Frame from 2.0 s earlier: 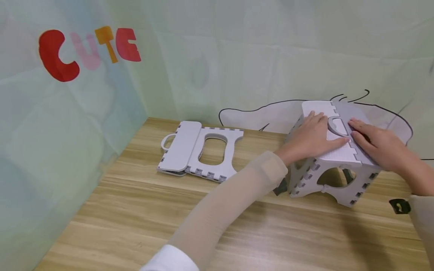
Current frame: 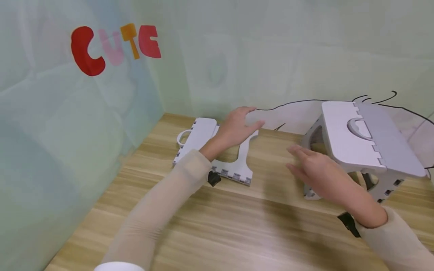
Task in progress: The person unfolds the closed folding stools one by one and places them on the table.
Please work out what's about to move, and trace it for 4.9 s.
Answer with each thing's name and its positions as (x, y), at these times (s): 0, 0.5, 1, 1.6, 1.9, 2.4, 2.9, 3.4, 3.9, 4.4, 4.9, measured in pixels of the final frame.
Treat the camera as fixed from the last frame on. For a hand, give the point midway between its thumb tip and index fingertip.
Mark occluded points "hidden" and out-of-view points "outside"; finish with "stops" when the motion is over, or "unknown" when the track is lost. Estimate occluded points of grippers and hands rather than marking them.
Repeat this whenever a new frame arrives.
small grey and white folding stool: (216, 152) (216, 152) (216, 152) (216, 152) (216, 152) (214, 148) (214, 148) (214, 147) (214, 145) (214, 144) (215, 140)
left hand: (251, 115) (231, 114) (210, 112) (183, 121) (177, 127) (177, 133) (179, 136) (177, 133) (176, 128) (176, 126) (177, 121)
right hand: (279, 157) (253, 166) (236, 170) (229, 171) (227, 170) (228, 170) (226, 172) (226, 172) (232, 169) stops

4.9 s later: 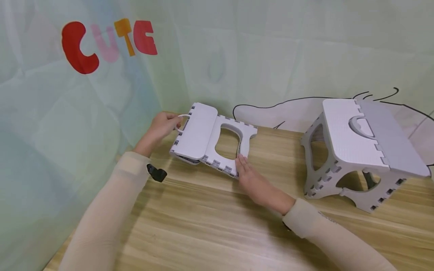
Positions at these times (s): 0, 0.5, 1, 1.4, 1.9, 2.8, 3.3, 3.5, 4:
small grey and white folding stool: (214, 140) (217, 137) (221, 134) (225, 132) (232, 129) (244, 126) (252, 127) (255, 126) (263, 128)
left hand: (175, 120) (178, 110) (185, 101) (192, 97) (203, 91) (229, 84) (240, 81) (246, 81) (262, 83)
right hand: (232, 167) (232, 168) (235, 167) (238, 167) (240, 166) (245, 164) (247, 164) stops

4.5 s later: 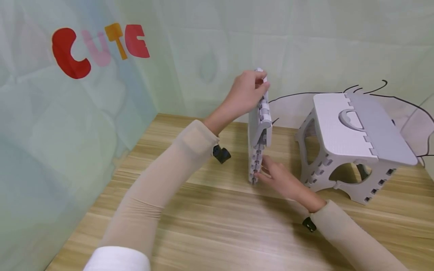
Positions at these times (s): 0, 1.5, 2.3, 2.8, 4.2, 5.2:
small grey and white folding stool: hidden (258, 125) (257, 125) (257, 126) (252, 126) (246, 127)

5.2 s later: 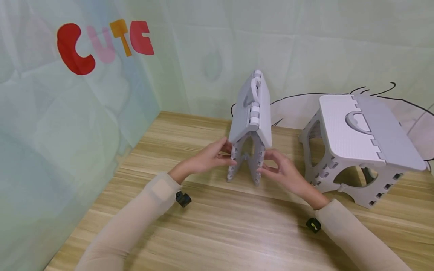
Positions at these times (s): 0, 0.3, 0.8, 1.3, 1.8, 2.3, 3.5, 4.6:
small grey and white folding stool: (250, 127) (248, 128) (245, 129) (242, 130) (240, 129) (239, 129) stops
left hand: (228, 154) (224, 154) (218, 154) (214, 153) (211, 153) (209, 152) (205, 150) (217, 101)
right hand: (251, 162) (250, 163) (249, 163) (249, 164) (249, 164) (250, 163) (251, 162) (256, 110)

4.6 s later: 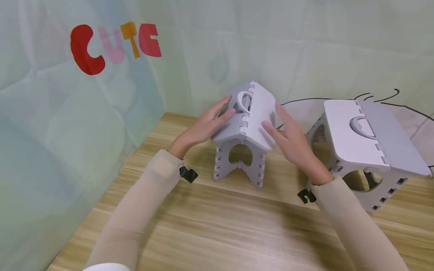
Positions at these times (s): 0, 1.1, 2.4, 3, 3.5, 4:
right hand: (262, 113) (247, 107) unknown

